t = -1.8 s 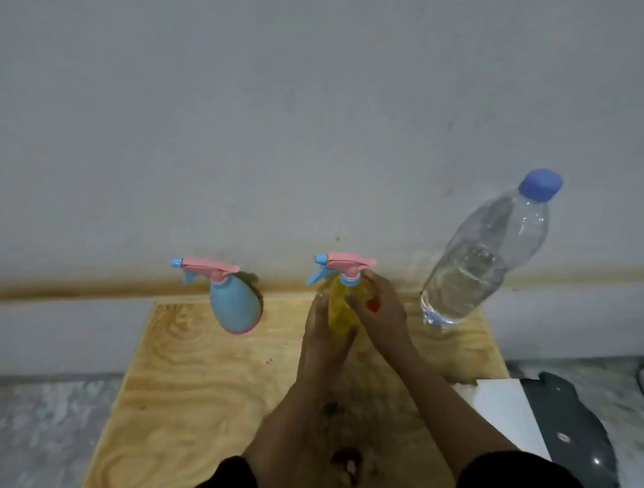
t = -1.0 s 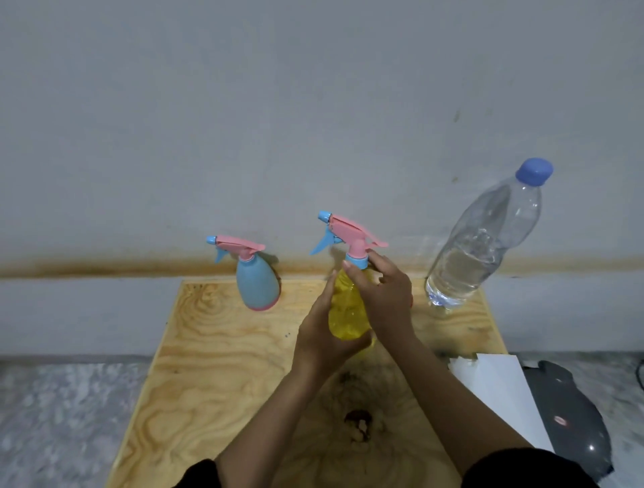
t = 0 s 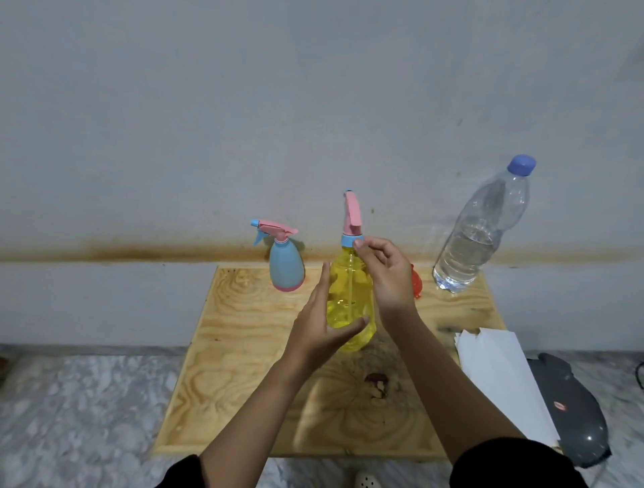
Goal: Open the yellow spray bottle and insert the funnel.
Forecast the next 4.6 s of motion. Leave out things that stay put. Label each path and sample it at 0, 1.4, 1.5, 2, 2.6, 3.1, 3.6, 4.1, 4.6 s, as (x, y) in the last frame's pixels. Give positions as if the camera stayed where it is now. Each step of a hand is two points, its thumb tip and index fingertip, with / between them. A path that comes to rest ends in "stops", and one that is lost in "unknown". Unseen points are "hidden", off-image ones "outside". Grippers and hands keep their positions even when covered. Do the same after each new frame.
yellow spray bottle body: (351, 301) (329, 314) (325, 315) (320, 322) (306, 325) stops
pink and blue spray head with tube: (352, 216) (361, 181) (378, 162) (379, 283) (345, 310) (352, 312) (352, 318) stops
red funnel: (416, 283) (416, 283) (416, 283) (416, 283) (416, 283) (416, 283) (403, 278) (381, 298) (359, 306)
left hand: (372, 314)/(327, 254) (346, 339)/(319, 280) (340, 341)/(315, 285) (335, 345)/(311, 295) (319, 344)/(292, 299) (321, 343)/(287, 306) (321, 340)/(287, 309) (322, 343)/(289, 308) (325, 339)/(295, 308)
right hand: (356, 244)/(355, 240) (358, 208)/(353, 206) (373, 192)/(369, 191) (378, 299)/(375, 303) (351, 320)/(355, 319) (361, 317)/(366, 320) (390, 282)/(420, 272) (365, 306)/(391, 284) (344, 327)/(361, 289)

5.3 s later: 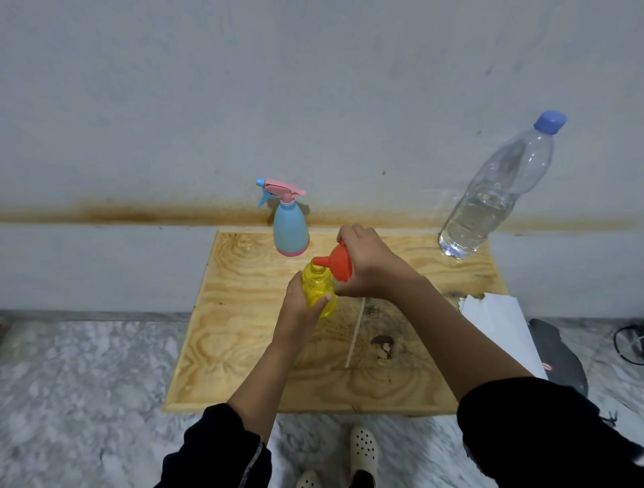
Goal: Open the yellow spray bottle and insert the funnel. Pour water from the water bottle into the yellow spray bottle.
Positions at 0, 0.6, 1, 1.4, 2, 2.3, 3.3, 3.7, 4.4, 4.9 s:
yellow spray bottle body: (319, 289) (320, 289) (321, 293) (320, 294) (320, 295) (318, 292) (306, 285) stops
red funnel: (338, 263) (323, 247) (318, 251) stops
large clear water bottle: (497, 191) (497, 191) (497, 191) (497, 191) (497, 191) (497, 191) (497, 191) (503, 194) (500, 214) (498, 291)
blue bottle cap: (549, 122) (549, 122) (549, 122) (549, 122) (549, 122) (549, 122) (549, 122) (548, 123) (548, 142) (556, 226)
left hand: (332, 291)/(317, 271) (330, 289)/(312, 265) (329, 290)/(309, 268) (330, 293)/(306, 266) (330, 293)/(304, 268) (324, 292)/(308, 268) (532, 207)/(506, 164) (557, 131)/(541, 104) (559, 149)/(546, 124) (573, 239)/(546, 203)
right hand: (327, 288)/(334, 241) (306, 266)/(307, 208) (302, 273)/(311, 215) (295, 268)/(321, 216) (295, 272)/(321, 218) (300, 271)/(323, 218) (515, 275)/(526, 248) (468, 220)/(504, 199) (459, 231)/(498, 211) (456, 318)/(494, 283)

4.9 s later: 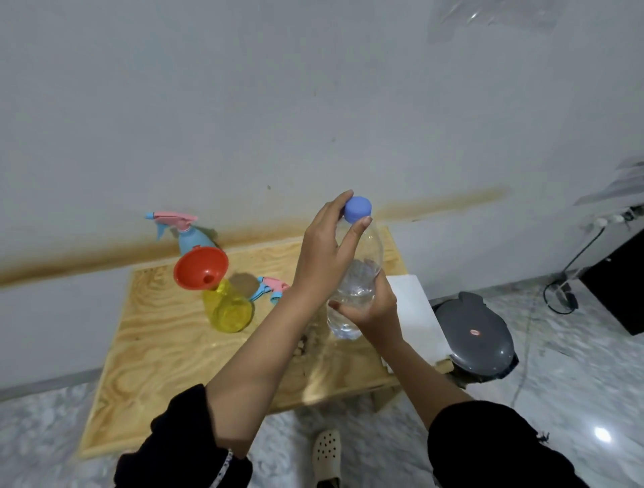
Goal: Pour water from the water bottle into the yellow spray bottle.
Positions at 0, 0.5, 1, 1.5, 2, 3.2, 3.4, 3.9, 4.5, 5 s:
large clear water bottle: (357, 272) (366, 286) (371, 289) (371, 293) (365, 289) (367, 291) (366, 288) (367, 282) (375, 273) (321, 265)
blue bottle cap: (357, 208) (374, 232) (377, 234) (384, 234) (375, 230) (355, 226) (315, 287) (314, 349) (311, 349) (308, 349)
left hand: (365, 216)/(350, 191) (379, 235)/(379, 216) (392, 238)/(376, 221) (394, 230)/(383, 213) (386, 230)/(384, 203) (371, 226)/(352, 209) (329, 283)/(312, 267) (320, 357)/(311, 342) (408, 287)/(357, 231) (343, 258)/(287, 209)
right hand: (329, 302)/(362, 266) (339, 314)/(372, 276) (343, 312)/(382, 271) (350, 299)/(393, 244) (344, 298)/(388, 243) (347, 300)/(392, 244) (347, 302)/(393, 245) (347, 297)/(398, 248) (345, 312)/(374, 273) (310, 308)/(344, 258)

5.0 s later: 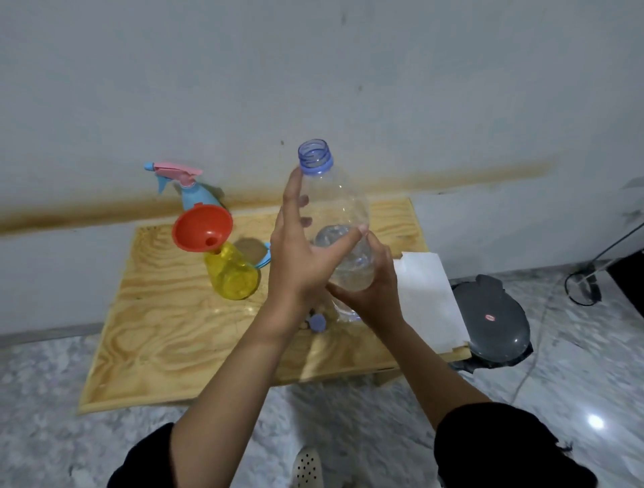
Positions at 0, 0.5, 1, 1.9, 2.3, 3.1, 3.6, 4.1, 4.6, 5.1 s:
large clear water bottle: (338, 233) (289, 219) (312, 233) (327, 225) (328, 224) (330, 222) (320, 232) (348, 212) (355, 226) (372, 238)
left hand: (366, 227)/(304, 161) (290, 205)/(231, 179) (295, 213)/(245, 206) (284, 210)/(246, 220) (280, 210)/(245, 224) (284, 208)/(249, 225) (299, 202)/(249, 196) (364, 186)/(301, 136) (382, 216)/(334, 150) (400, 234)/(364, 164)
right hand: (322, 281)/(364, 228) (312, 270)/(322, 200) (346, 269)/(330, 205) (358, 255)/(328, 195) (358, 252)/(326, 193) (361, 249)/(328, 191) (353, 265)/(337, 197) (341, 258)/(373, 194) (339, 271)/(372, 217) (352, 281)/(384, 232)

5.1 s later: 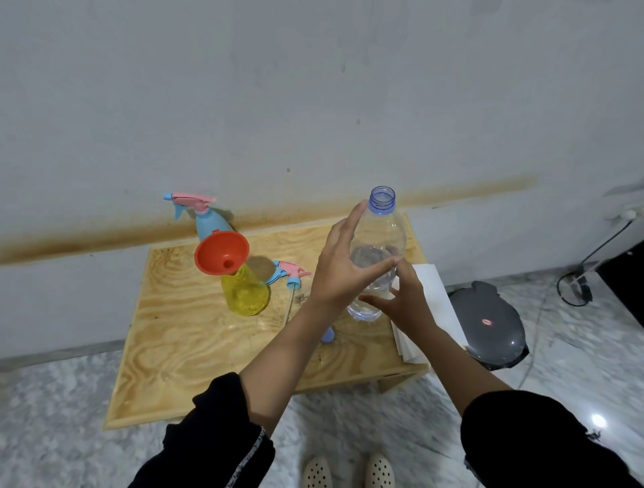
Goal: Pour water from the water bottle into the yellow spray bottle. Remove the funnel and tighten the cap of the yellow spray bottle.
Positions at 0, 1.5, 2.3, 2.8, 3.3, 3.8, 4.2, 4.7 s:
red funnel: (221, 254) (221, 254) (210, 252) (195, 253) (254, 244) (302, 269) (294, 270) (255, 298)
large clear water bottle: (374, 257) (391, 256) stops
left hand: (400, 255)/(366, 196) (297, 314)/(273, 292) (247, 296)/(225, 269) (244, 293)/(228, 272) (244, 284)/(227, 265) (242, 287)/(223, 266) (241, 286)/(223, 266) (244, 291)/(224, 265)
right hand: (358, 296)/(385, 250) (351, 342)/(352, 319) (196, 277)/(235, 230) (194, 276)/(223, 222) (252, 264)/(287, 223) (296, 281)/(331, 262) (296, 284)/(332, 253) (280, 281)/(286, 270)

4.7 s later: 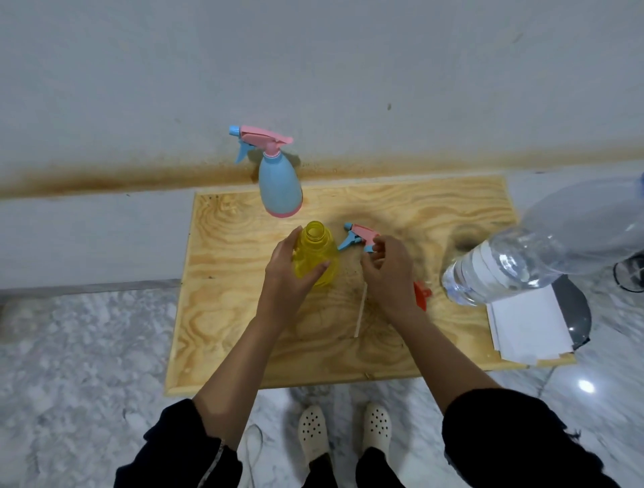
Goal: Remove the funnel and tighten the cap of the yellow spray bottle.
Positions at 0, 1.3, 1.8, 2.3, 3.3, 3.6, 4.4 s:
yellow spray bottle body: (316, 254) (304, 258) (303, 258) (304, 260) (334, 246) (334, 257) (345, 274)
pink and blue spray head with tube: (362, 235) (360, 114) (307, 192) (302, 221) (363, 137) (367, 145) (364, 163)
left hand: (326, 262)/(299, 227) (316, 266)/(298, 231) (318, 263)/(300, 236) (324, 272)/(301, 235) (355, 251)/(325, 181) (357, 263)/(327, 192) (360, 286)/(347, 213)
right hand: (367, 252)/(372, 239) (342, 139)/(354, 117) (299, 217)/(306, 195) (296, 239)/(303, 218) (334, 181)/(347, 160) (337, 190)/(347, 172) (355, 218)/(354, 188)

